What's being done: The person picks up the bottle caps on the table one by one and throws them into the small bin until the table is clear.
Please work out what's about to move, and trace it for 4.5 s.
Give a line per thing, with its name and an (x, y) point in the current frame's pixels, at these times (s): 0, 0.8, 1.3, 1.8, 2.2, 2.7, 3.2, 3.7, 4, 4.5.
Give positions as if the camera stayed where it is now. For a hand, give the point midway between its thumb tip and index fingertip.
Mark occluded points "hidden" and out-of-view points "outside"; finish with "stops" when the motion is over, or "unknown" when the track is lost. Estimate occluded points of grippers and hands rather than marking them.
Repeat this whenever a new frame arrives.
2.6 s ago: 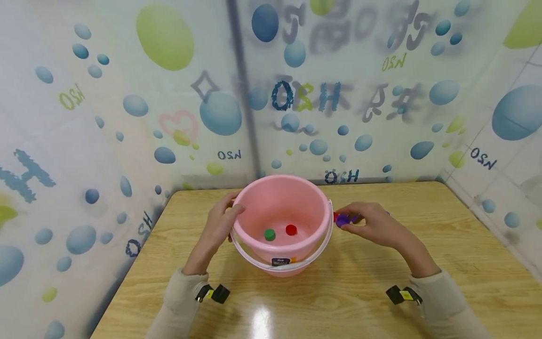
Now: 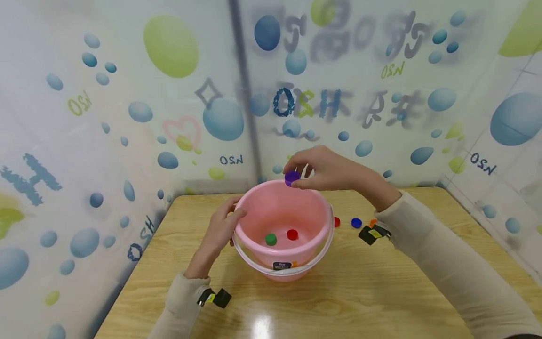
purple bottle cap: (292, 178) (275, 178) (276, 177) (280, 219) hidden hidden hidden hidden hidden hidden
right hand: (284, 182) (267, 182) (268, 181) (271, 184) (276, 185) (302, 187) (337, 194) (357, 205) (368, 210) (374, 213)

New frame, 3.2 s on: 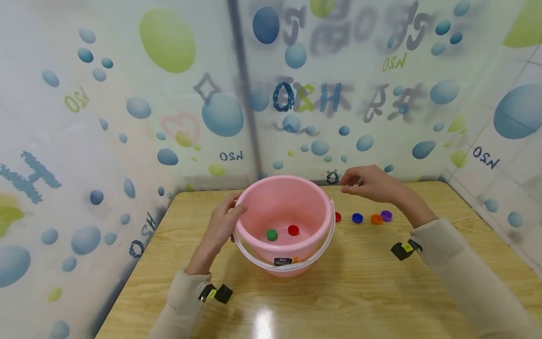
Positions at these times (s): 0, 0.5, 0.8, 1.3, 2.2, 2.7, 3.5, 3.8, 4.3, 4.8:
right hand: (337, 190) (358, 201) (369, 205) (375, 208) (377, 211) (379, 216) stops

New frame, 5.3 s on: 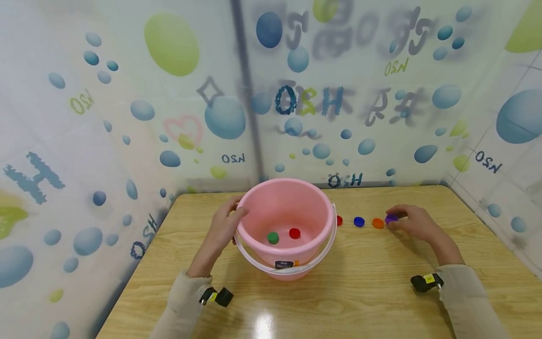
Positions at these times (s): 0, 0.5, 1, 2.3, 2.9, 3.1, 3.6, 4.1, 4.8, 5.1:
purple bottle cap: (391, 219) (391, 217) (389, 216) (383, 216) (382, 215) (381, 216) (379, 215) (378, 216) stops
right hand: (383, 220) (383, 217) (380, 216) (375, 216) (373, 215) (373, 215) (371, 215) (371, 215) (367, 216) (366, 216)

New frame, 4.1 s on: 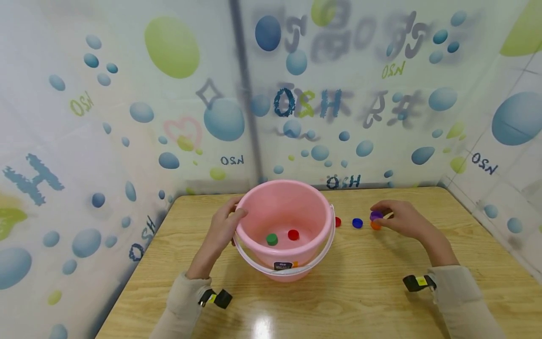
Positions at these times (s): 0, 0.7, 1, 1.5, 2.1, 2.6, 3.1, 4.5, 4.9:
purple bottle cap: (376, 217) (374, 217) (372, 217) (370, 218) (367, 219) (364, 219) (362, 219) (355, 223) (352, 224)
right hand: (369, 216) (365, 217) (365, 217) (361, 218) (358, 219) (356, 220) (354, 221) (346, 225) (344, 226)

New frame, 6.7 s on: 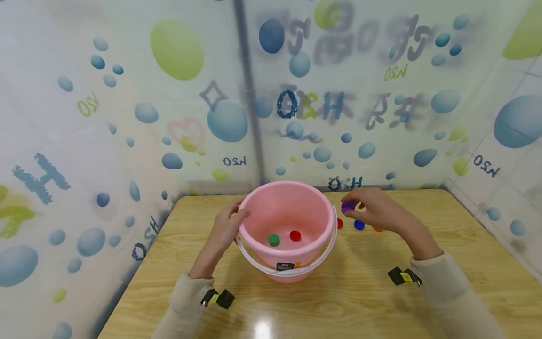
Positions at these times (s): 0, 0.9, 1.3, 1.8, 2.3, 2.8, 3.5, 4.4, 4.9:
purple bottle cap: (347, 207) (339, 195) (329, 192) (308, 189) (287, 189) (274, 192) (271, 187) (292, 243) (292, 243)
right hand: (340, 211) (331, 200) (320, 197) (298, 194) (277, 195) (265, 198) (262, 193) (270, 195) (276, 195)

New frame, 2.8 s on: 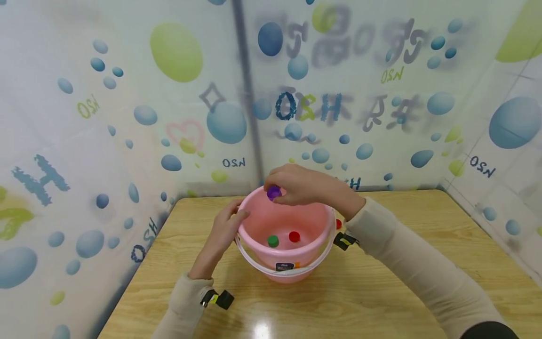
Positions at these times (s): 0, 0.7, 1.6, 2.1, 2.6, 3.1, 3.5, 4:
purple bottle cap: (274, 193) (270, 188) (291, 244) (291, 244) hidden hidden hidden hidden
right hand: (264, 198) (261, 194) (269, 196) (275, 195) (289, 194) (314, 196) (333, 200) (356, 204)

